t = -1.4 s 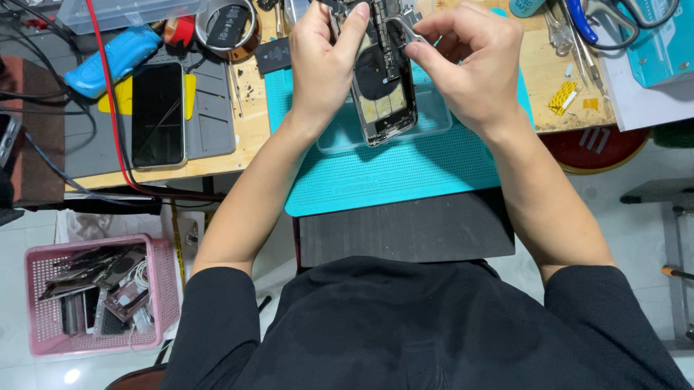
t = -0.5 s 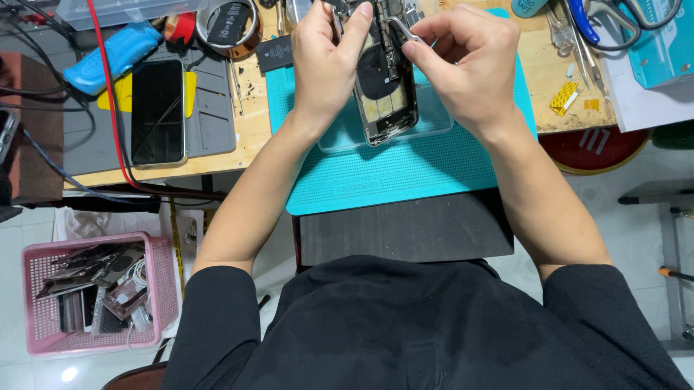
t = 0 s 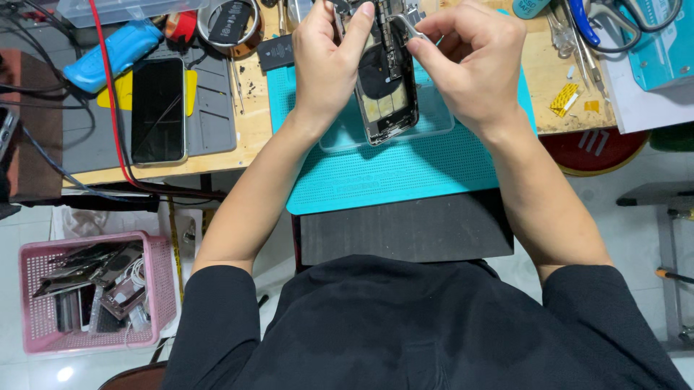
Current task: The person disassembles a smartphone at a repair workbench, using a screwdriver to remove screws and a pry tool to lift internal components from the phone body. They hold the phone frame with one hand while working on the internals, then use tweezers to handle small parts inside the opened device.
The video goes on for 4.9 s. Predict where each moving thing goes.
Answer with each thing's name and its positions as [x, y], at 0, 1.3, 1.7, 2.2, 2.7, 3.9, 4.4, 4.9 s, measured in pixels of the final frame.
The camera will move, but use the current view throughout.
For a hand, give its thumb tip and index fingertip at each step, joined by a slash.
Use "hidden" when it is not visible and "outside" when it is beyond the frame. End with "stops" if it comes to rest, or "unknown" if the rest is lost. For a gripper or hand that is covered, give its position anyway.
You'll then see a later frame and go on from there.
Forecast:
opened smartphone frame: [380, 62] [382, 58] [383, 59] [383, 60] [384, 62] [388, 59] [304, 46] [296, 42]
left hand: [368, 7]/[361, 18] [380, 24]/[364, 15] [380, 24]/[368, 13] [378, 19]/[360, 28] [380, 18]/[364, 19] [389, 17]/outside outside outside

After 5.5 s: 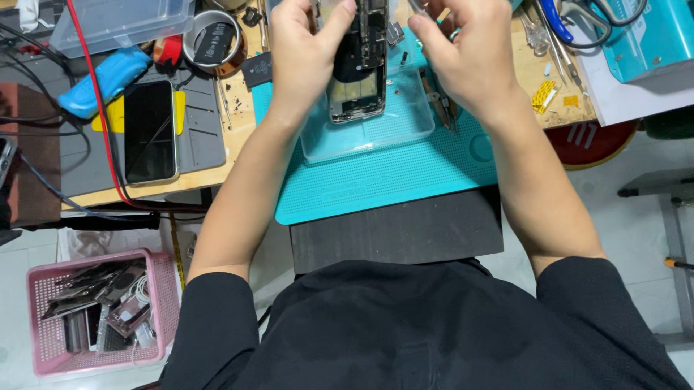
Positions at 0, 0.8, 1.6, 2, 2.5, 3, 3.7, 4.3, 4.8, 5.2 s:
opened smartphone frame: [358, 41] [356, 51] [356, 56] [355, 55] [357, 55] [358, 56] [362, 64] stops
curved metal tweezers: [423, 13] [429, 39] [404, 51] [409, 49] [413, 47] [423, 41] [407, 52] [406, 54] [415, 44] [412, 29]
left hand: [348, 3]/[347, 3] [351, 18]/[345, 10] [355, 29]/outside [357, 29]/outside [359, 32]/[340, 0] [356, 30]/[348, 13] [351, 27]/[344, 19] stops
right hand: [419, 21]/[425, 15] [420, 39]/[416, 24] [397, 50]/[396, 40] [402, 49]/[401, 37] [409, 47]/[408, 41] [417, 40]/[411, 29] [404, 57]/[402, 39] [402, 56]/[406, 47] [408, 41]/[412, 37] [414, 37]/[409, 27]

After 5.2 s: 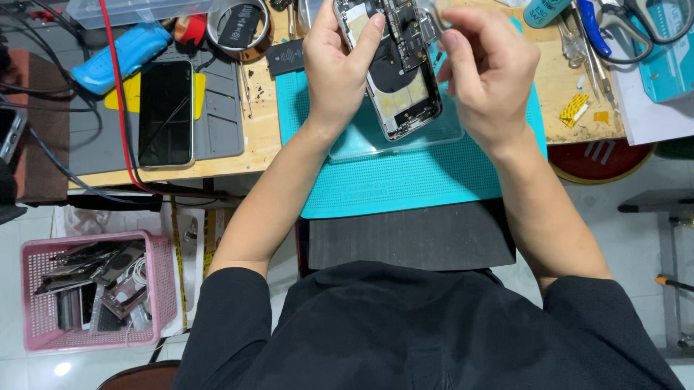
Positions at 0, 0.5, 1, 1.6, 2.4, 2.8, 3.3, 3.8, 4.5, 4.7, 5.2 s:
opened smartphone frame: [389, 61] [386, 63] [386, 55] [387, 57] [386, 55] [387, 58] [387, 60] [384, 59] [384, 59] [383, 58] [383, 38]
curved metal tweezers: [446, 28] [450, 36] [420, 51] [417, 47] [422, 46] [423, 46] [423, 50] [425, 44] [420, 53] [425, 45] [459, 48]
right hand: [447, 37]/[444, 26] [451, 44]/[446, 26] [422, 57]/[431, 55] [420, 51]/[427, 52] [426, 52]/[433, 51] [428, 54]/[432, 51] [426, 54]/[431, 49] [426, 50]/[430, 48] [422, 57]/[429, 56] [427, 52]/[434, 53] [447, 49]/[449, 29]

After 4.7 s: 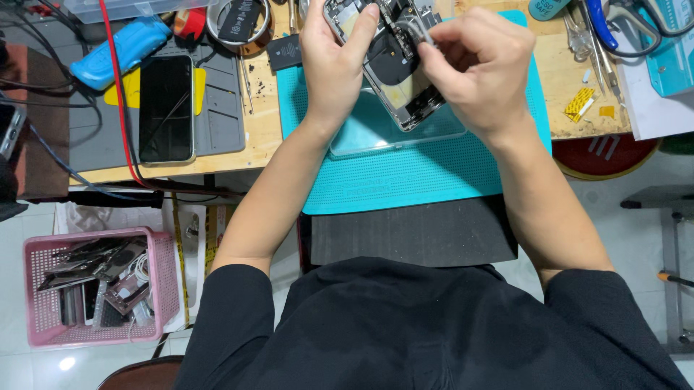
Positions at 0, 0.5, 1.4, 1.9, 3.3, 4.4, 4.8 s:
opened smartphone frame: [385, 52] [385, 31] [386, 30] [386, 30] [384, 28] [374, 30] [380, 35]
curved metal tweezers: [427, 39] [462, 41] [430, 54] [428, 55] [421, 49] [468, 22] [471, 19]
left hand: [373, 12]/outside [379, 18]/outside [394, 33]/[388, 13] [394, 33]/[386, 12] [391, 30]/[388, 10] [376, 16]/outside [378, 17]/[380, 4]
right hand: [430, 46]/[436, 46] [450, 43]/[452, 22] [427, 61]/[440, 58] [426, 60]/[440, 60] [424, 56]/[438, 61] [470, 24]/[465, 11] [479, 25]/[471, 9]

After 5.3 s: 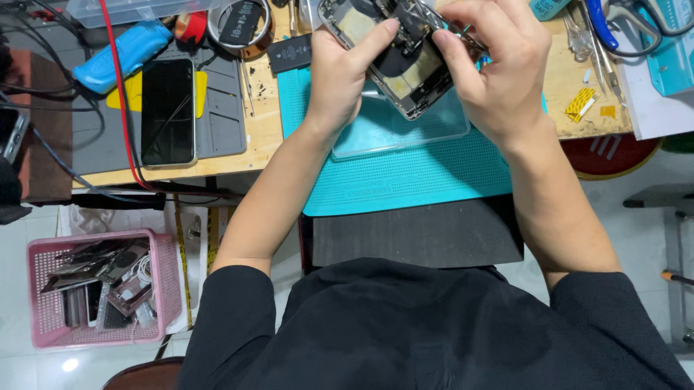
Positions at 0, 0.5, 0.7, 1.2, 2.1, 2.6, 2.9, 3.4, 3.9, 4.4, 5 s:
opened smartphone frame: [388, 46] [387, 49] [389, 48] [397, 47] [397, 44] [394, 46] [392, 47] [390, 60] stops
curved metal tweezers: [461, 36] [460, 29] [449, 37] [431, 33] [424, 36] [425, 34] [434, 22] [441, 36] [445, 34] [443, 31] [431, 29]
left hand: [388, 26]/[390, 14] [388, 18]/[392, 15] [390, 21]/[396, 19] [390, 25]/[402, 41] [388, 23]/[402, 36] [380, 23]/[393, 38] [380, 17]/[393, 29] [379, 15]/[391, 17] [381, 18]/[393, 17] [383, 24]/[396, 27] [387, 25]/[396, 26]
right hand: [450, 37]/[447, 19] [449, 29]/[449, 13] [437, 39]/[438, 23] [429, 44]/[440, 41] [427, 47]/[440, 49] [424, 40]/[436, 40] [435, 34]/[433, 16] [433, 38]/[433, 16] [436, 34]/[439, 17] [442, 33]/[444, 20] [439, 35]/[438, 18]

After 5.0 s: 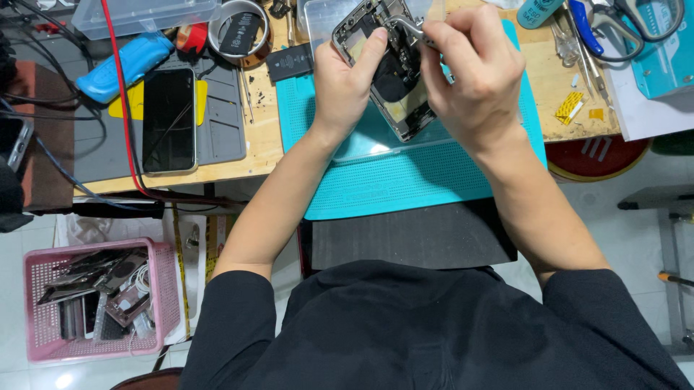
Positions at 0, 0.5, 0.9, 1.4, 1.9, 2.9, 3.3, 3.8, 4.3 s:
curved metal tweezers: [424, 38] [428, 39] [426, 42] [435, 35] [431, 42] [411, 46] [411, 47] [409, 53] [408, 54]
left hand: [381, 35]/[390, 36] [384, 34]/[393, 38] [385, 32]/[396, 33] [381, 27]/[384, 20] [374, 28]/[384, 27] [377, 29]/[385, 50] [376, 29]/[380, 57] [374, 28]/[375, 63] [372, 27]/[374, 61]
right hand: [431, 43]/[430, 27] [426, 45]/[431, 35] [423, 46]/[428, 36] [433, 33]/[432, 29] [430, 47]/[427, 31] [418, 57]/[421, 50] [418, 57]/[421, 50] [409, 60]/[417, 53] [409, 60]/[416, 54]

